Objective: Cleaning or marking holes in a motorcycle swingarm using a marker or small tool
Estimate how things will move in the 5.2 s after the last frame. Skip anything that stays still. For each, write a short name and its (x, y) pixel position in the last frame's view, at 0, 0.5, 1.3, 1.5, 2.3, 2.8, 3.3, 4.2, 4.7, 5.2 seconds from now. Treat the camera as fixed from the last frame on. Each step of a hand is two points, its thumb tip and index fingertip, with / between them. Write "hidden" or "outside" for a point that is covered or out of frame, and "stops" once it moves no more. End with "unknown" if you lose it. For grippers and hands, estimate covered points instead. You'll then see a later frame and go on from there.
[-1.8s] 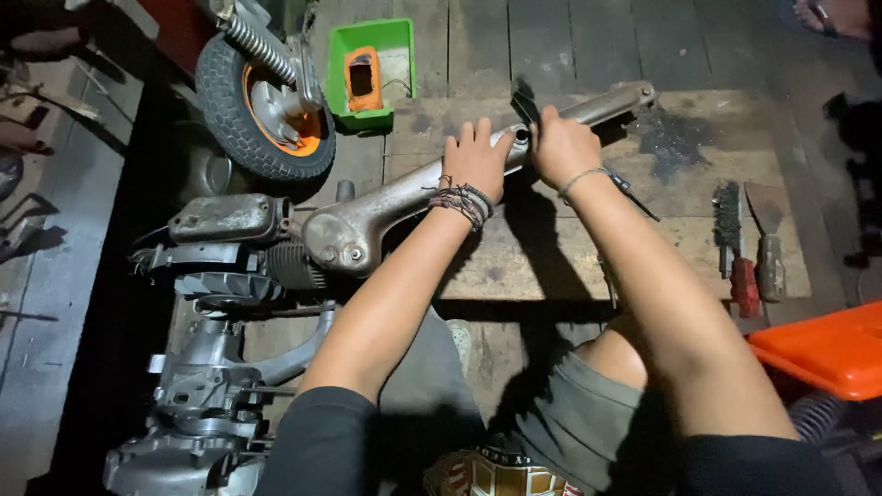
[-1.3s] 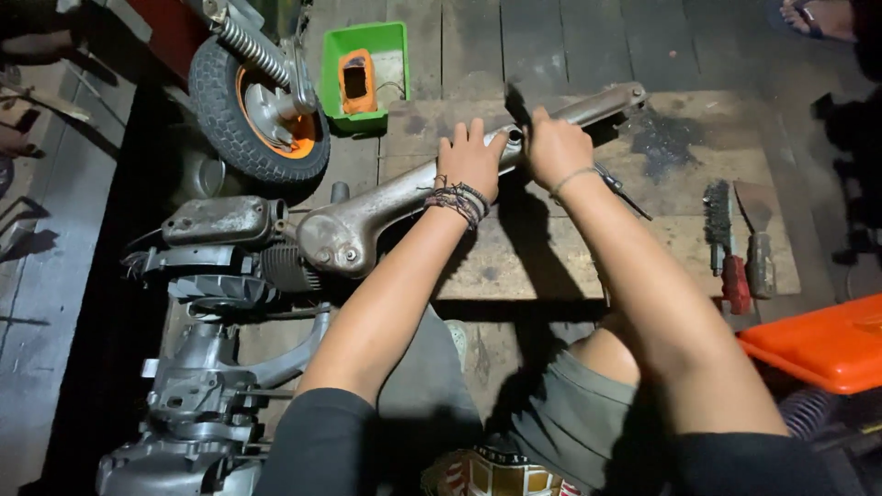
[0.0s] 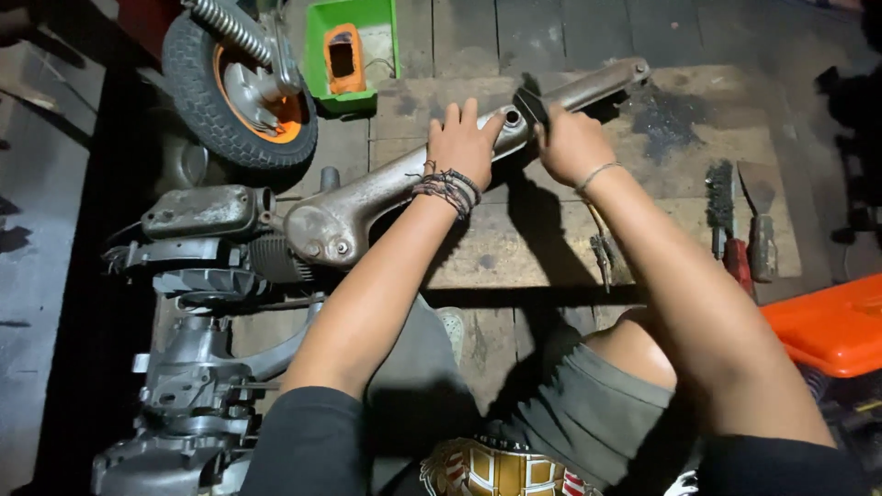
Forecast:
black paintbrush: (537, 117) (565, 112) (529, 127) (532, 146) (534, 142) (553, 177) (553, 151) (695, 235) (673, 273) (673, 273)
left hand: (491, 152)/(497, 118) (490, 152)/(494, 119) (492, 151)/(496, 118) (491, 150)/(497, 117) (491, 151)/(497, 117) (479, 147)/(499, 117) (490, 149)/(482, 85) (500, 149)/(500, 86) (493, 151)/(492, 118) (513, 157)/(496, 115)
right hand: (535, 126)/(550, 131) (563, 117)/(577, 117) (520, 111)/(533, 121) (519, 138)/(530, 144) (512, 129)/(532, 131) (548, 151)/(551, 169) (553, 142)/(565, 137) (656, 218)/(668, 222) (645, 202)/(655, 186) (633, 172)/(659, 186)

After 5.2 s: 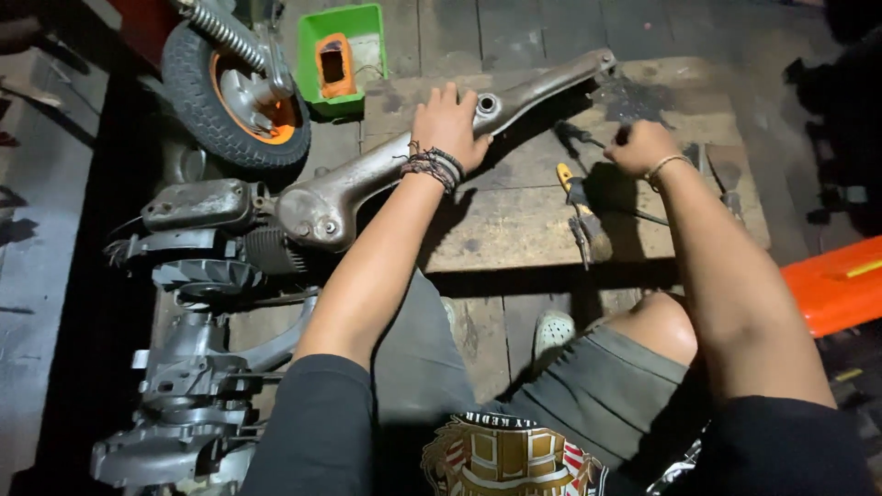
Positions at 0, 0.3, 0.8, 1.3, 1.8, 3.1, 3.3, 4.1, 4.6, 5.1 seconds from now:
black-handled screwdriver: (590, 139) (560, 151) (542, 124) (511, 127) (499, 133) (495, 121) (492, 117) (497, 118) hidden hidden
left hand: (489, 137)/(471, 98) (548, 159)/(536, 114) (534, 131)/(537, 124) (510, 129)/(519, 129) (468, 132)/(454, 98) (469, 136)/(462, 102) stops
right hand: (604, 151)/(627, 163) (591, 133)/(596, 133) (566, 92)/(575, 106) (513, 124)/(508, 109) (503, 135)/(502, 127) (516, 144)/(498, 102) (515, 141)/(508, 117) (514, 138)/(513, 122) (506, 129)/(490, 106) (506, 133)/(494, 112)

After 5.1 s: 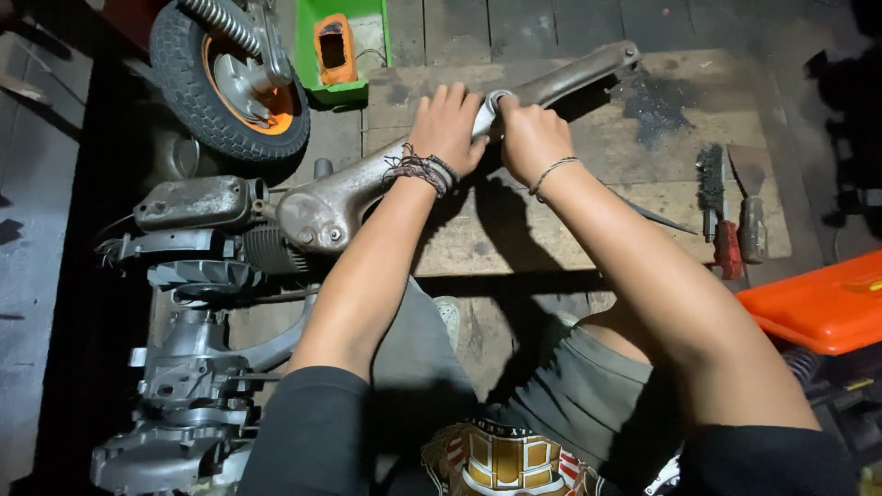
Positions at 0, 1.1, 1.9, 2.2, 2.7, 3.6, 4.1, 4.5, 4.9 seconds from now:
black-handled screwdriver: hidden (522, 125) (512, 121) (515, 125) (513, 125) (513, 124) (526, 126) (546, 112) (551, 110)
right hand: (522, 136)/(510, 113) (538, 138)/(530, 136) (534, 137)/(522, 130) (535, 146)/(527, 143) (534, 142)/(526, 143) (525, 135)/(512, 112) (532, 131)/(518, 114) (567, 117)/(548, 114) (566, 117)/(542, 107)

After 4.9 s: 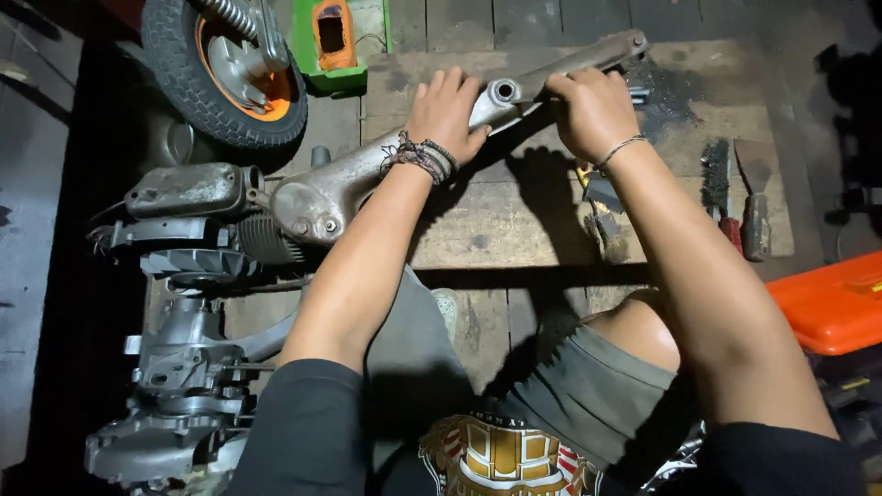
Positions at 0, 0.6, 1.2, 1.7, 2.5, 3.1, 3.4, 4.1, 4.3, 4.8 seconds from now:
black-handled screwdriver: (557, 99) (556, 97) (549, 103) (541, 104) (535, 112) (515, 123) (513, 113) (541, 115) (546, 109) (532, 116)
left hand: (486, 127)/(475, 90) (487, 126)/(476, 91) (487, 126)/(476, 90) (488, 126)/(479, 87) (486, 126)/(476, 90) (486, 124)/(477, 90) (487, 124)/(478, 90) (488, 126)/(478, 94) (489, 126)/(478, 95) (486, 126)/(496, 87)
right hand: (572, 107)/(547, 97) (566, 102)/(548, 99) (557, 108)/(543, 102) (551, 113)/(533, 100) (546, 121)/(531, 106) (517, 124)/(513, 99) (512, 115)/(523, 105) (548, 117)/(533, 103) (554, 116)/(546, 102) (563, 126)/(535, 108)

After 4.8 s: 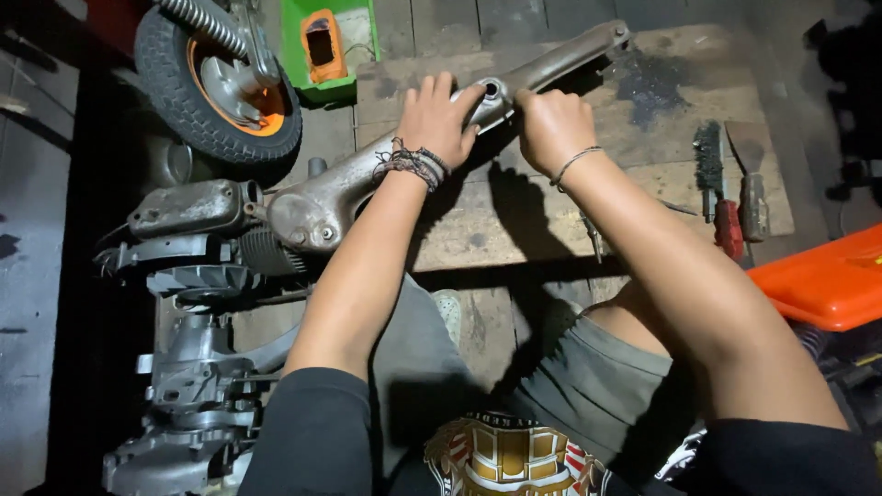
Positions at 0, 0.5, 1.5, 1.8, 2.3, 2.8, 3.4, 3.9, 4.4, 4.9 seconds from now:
black-handled screwdriver: (517, 113) (507, 113) (505, 116) (512, 114) (514, 110) (512, 102) (533, 90) (530, 82) (524, 75) (530, 108)
left hand: (473, 126)/(480, 87) (473, 125)/(478, 87) (474, 126)/(478, 87) (475, 125)/(478, 85) (472, 126)/(477, 86) (472, 125)/(479, 85) (472, 124)/(480, 88) (471, 126)/(478, 90) (472, 125)/(481, 83) (473, 123)/(468, 67)
right hand: (548, 121)/(520, 105) (528, 127)/(513, 114) (531, 129)/(510, 114) (539, 123)/(518, 107) (534, 117)/(520, 107) (521, 112)/(521, 104) (546, 104)/(536, 79) (544, 93)/(525, 77) (520, 69)/(516, 64) (541, 112)/(518, 100)

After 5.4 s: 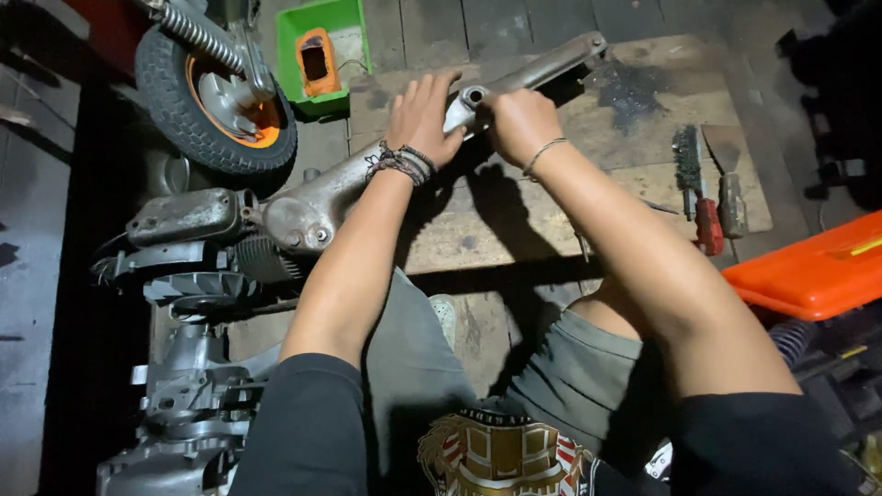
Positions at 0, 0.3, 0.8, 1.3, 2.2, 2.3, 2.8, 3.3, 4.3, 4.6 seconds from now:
right hand: (498, 122)/(488, 113) (499, 119)/(487, 113) (517, 116)/(492, 111) (517, 124)/(493, 110) (518, 129)/(491, 111) (510, 136)/(491, 113) (507, 126)/(487, 109) stops

